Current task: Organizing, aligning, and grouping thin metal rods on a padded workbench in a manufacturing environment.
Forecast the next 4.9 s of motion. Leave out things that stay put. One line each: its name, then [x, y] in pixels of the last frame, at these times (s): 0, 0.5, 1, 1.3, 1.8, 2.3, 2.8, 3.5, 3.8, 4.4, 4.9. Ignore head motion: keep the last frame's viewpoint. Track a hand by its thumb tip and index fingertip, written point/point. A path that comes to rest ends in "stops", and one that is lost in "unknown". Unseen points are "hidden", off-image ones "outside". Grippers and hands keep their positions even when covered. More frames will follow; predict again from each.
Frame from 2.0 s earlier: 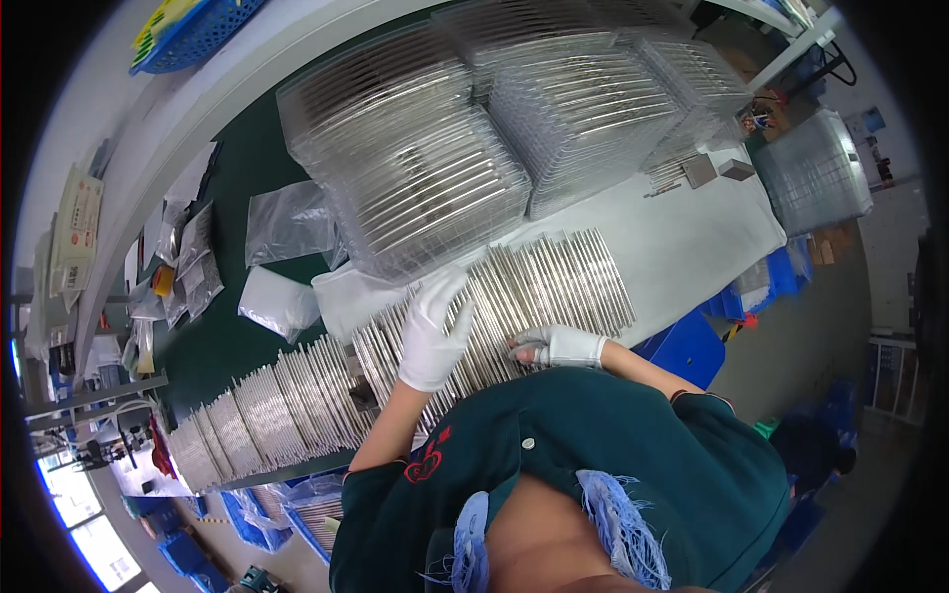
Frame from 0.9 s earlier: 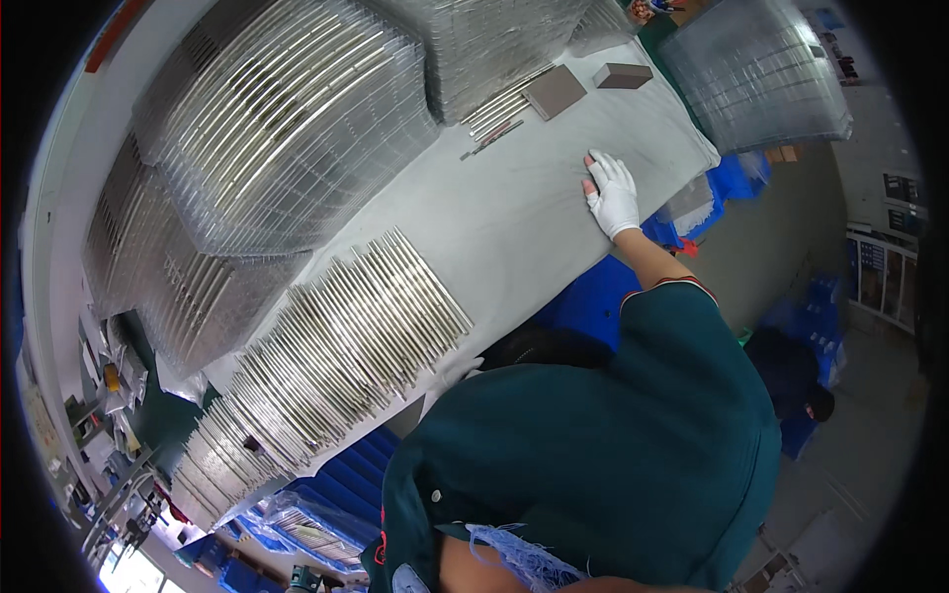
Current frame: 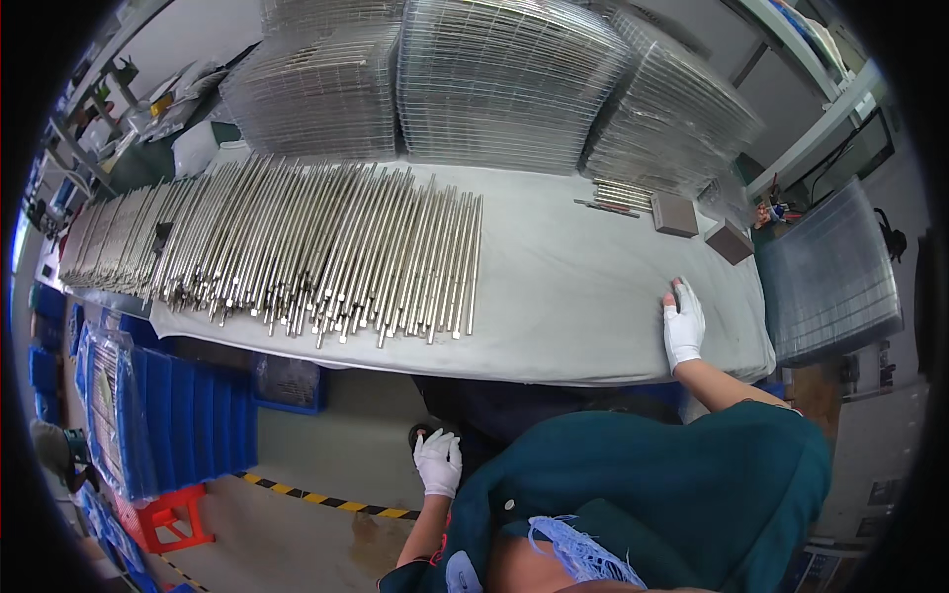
brown sanding block: [728, 242] [728, 242] [719, 224] [712, 224] [723, 184] [735, 193] stops
batch of thin metal rods: [427, 262] [427, 262] [427, 262] [427, 262] [427, 262] [427, 262] [427, 262] [427, 262] [418, 236] [401, 249] [432, 251]
left hand: [455, 444]/[456, 441] [432, 467]/[411, 462] [432, 469]/[411, 463] [431, 481]/[411, 474] [442, 443]/[425, 434] [463, 395]/[449, 385] [455, 497]/[447, 497] [426, 465]/[405, 457] [459, 268]/[441, 247] [433, 237]/[409, 219] [439, 218]/[402, 229]
right hand: [664, 295]/[674, 280] [673, 247]/[689, 219] [721, 233]/[738, 209] [718, 229]/[729, 214] [735, 190]/[742, 186] [666, 214]/[670, 171] [654, 202]/[663, 167] [585, 236]/[580, 212] [579, 242]/[583, 206] [598, 252]/[598, 213] [510, 245]/[489, 189]

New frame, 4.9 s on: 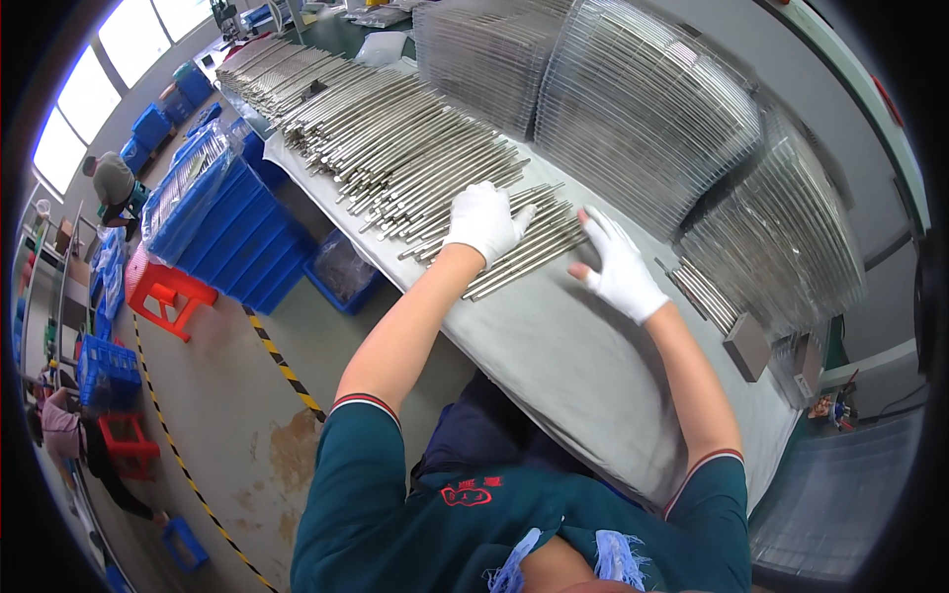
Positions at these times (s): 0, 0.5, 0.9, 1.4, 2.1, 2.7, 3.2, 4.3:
batch of thin metal rods: [512, 237] [528, 272] [560, 310] [588, 350] [579, 342] [630, 398] [653, 430] [651, 423]
left hand: [531, 211]/[498, 202] [574, 288]/[548, 237] [577, 284]/[560, 251] [568, 314]/[566, 266] [559, 262]/[527, 240] [603, 341]/[572, 315] [632, 409]/[606, 368] [618, 393]/[606, 346]
right hand: [571, 267]/[586, 213] [588, 304]/[595, 261] [579, 320]/[585, 269] [599, 410]/[604, 360] [563, 365]/[564, 314] [615, 438]/[637, 382] [622, 537]/[659, 484] [654, 494]/[685, 422]

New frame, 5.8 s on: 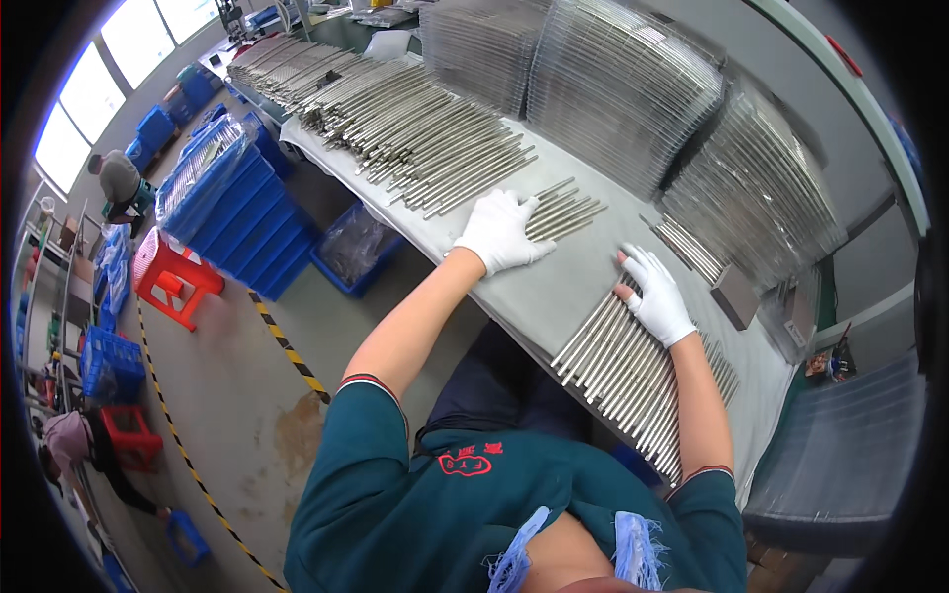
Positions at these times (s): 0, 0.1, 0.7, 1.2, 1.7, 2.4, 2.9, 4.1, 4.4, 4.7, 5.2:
batch of thin metal rods: [641, 371] [641, 371] [626, 341] [614, 335] [622, 340] [635, 357] [643, 366] [647, 374] [641, 370] [644, 371] [623, 379]
left hand: [549, 243]/[530, 199] [568, 271]/[548, 225] [544, 407]/[567, 321] [542, 410]/[585, 330] [564, 423]/[607, 352] [584, 306]/[574, 261] [590, 439]/[638, 384] [600, 288]/[595, 248] [594, 287]/[580, 263] [614, 311]/[597, 281] [534, 206]/[518, 170]
right hand: [617, 288]/[621, 258] [617, 289]/[624, 253] [630, 253]/[632, 226] [635, 208]/[585, 209] [695, 216]/[646, 212] [730, 270]/[681, 259] [706, 266]/[658, 253] [632, 359]/[641, 293] [604, 372]/[609, 319] [658, 431]/[666, 378] [578, 312]/[574, 256]

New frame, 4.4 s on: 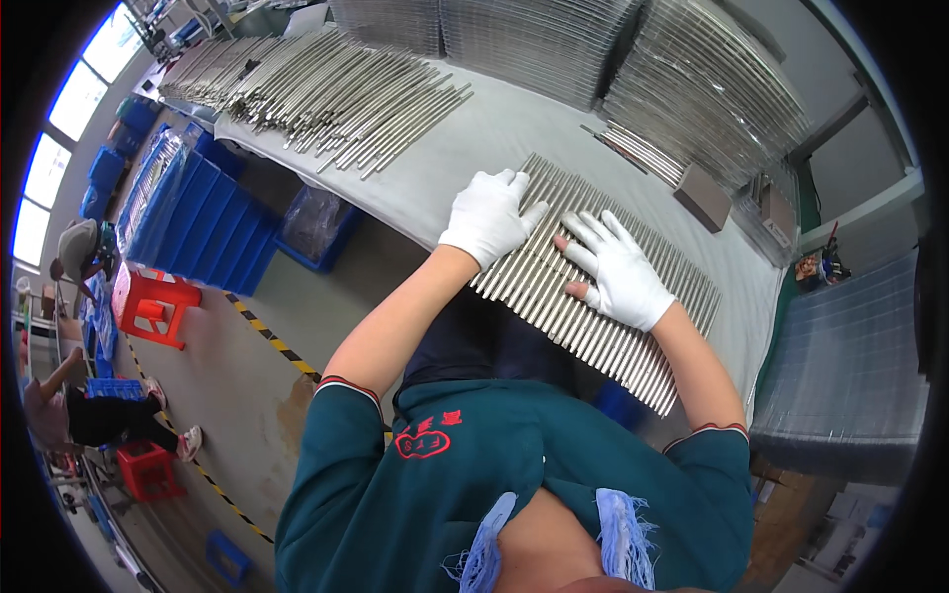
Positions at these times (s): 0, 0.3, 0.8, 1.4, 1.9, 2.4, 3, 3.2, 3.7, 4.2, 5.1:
batch of thin metal rods: [596, 282] [600, 281] [571, 292] [571, 292] [571, 292] [546, 234] [577, 225] [596, 251] [597, 267] [576, 249] [595, 261]
left hand: [540, 205]/[521, 185] [568, 228]/[543, 200] [464, 137]/[441, 105] [464, 142]/[427, 127] [522, 210]/[495, 186] [484, 345]/[501, 265] [488, 330]/[516, 257] [510, 289]/[531, 229] [549, 280]/[574, 236] [500, 238]/[517, 192] [489, 331]/[527, 268]
right hand: [565, 293]/[563, 236] [639, 350]/[638, 292] [520, 232]/[508, 176] [506, 214]/[501, 177] [521, 185]/[525, 145] [563, 113]/[553, 116] [591, 112]/[547, 113] [580, 256]/[585, 183] [612, 359]/[617, 295] [658, 345]/[672, 277] [599, 395]/[594, 336]

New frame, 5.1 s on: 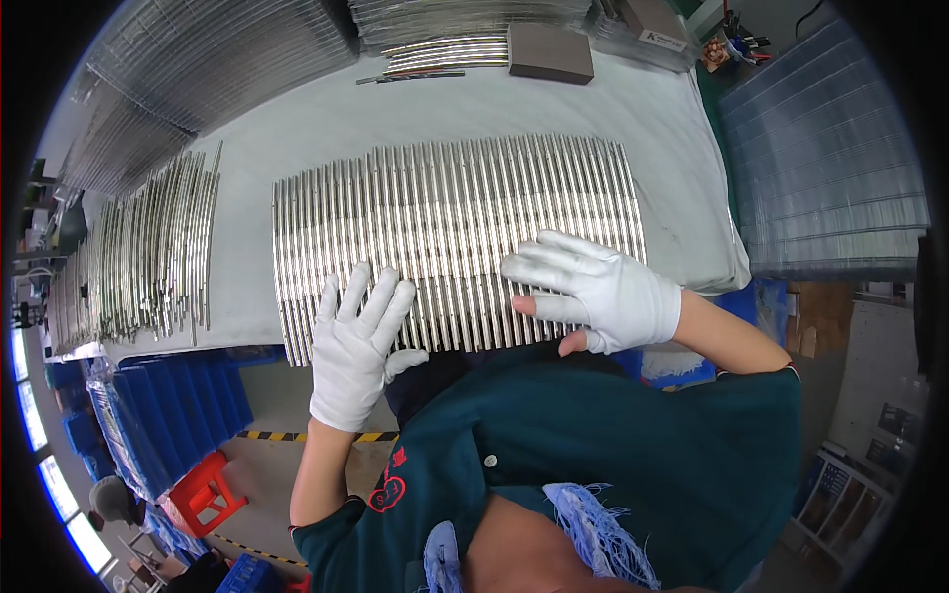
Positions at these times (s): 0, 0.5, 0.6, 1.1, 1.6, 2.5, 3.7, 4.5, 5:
batch of thin metal rods: [457, 242] [445, 245] [439, 245] [391, 251] [372, 259] [448, 263] [485, 246] stops
left hand: [420, 362]/[404, 284] [410, 376]/[392, 293] [363, 317]/[324, 265] [329, 276]/[274, 248] [399, 373]/[335, 280] [481, 356]/[466, 293] [631, 303]/[628, 307] [625, 306]/[621, 317] [626, 306]/[617, 329]
right hand: [561, 363]/[517, 307] [596, 328]/[555, 259] [581, 325]/[531, 265] [416, 326]/[356, 275] [338, 74]/[310, 125] [661, 160]/[630, 109] [632, 273]/[630, 229] stops

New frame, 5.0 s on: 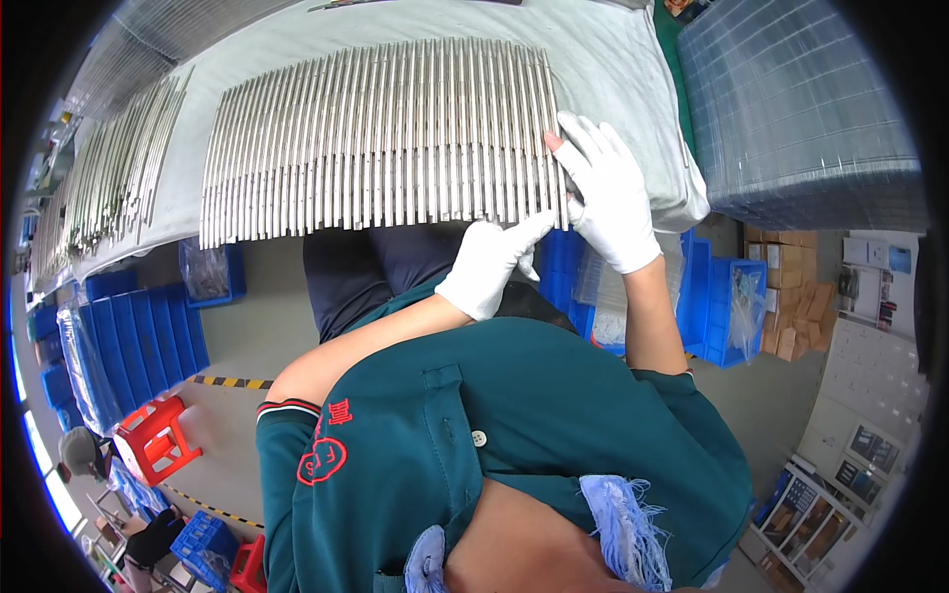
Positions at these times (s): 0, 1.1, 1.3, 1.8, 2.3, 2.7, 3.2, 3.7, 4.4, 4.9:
batch of thin metal rods: [385, 138] [378, 140] [375, 140] [372, 141] [369, 140] [366, 140] [362, 141] stops
left hand: [550, 215]/[541, 243] [529, 211]/[524, 218] [525, 213]/[523, 231] [510, 203]/[510, 219] [509, 213]/[511, 228] [496, 206]/[496, 234] [485, 207]/[487, 238] [473, 204]/[489, 211] [462, 205]/[471, 224] [461, 205]/[463, 225]
right hand: [567, 188]/[550, 133] [502, 128]/[494, 82] unknown

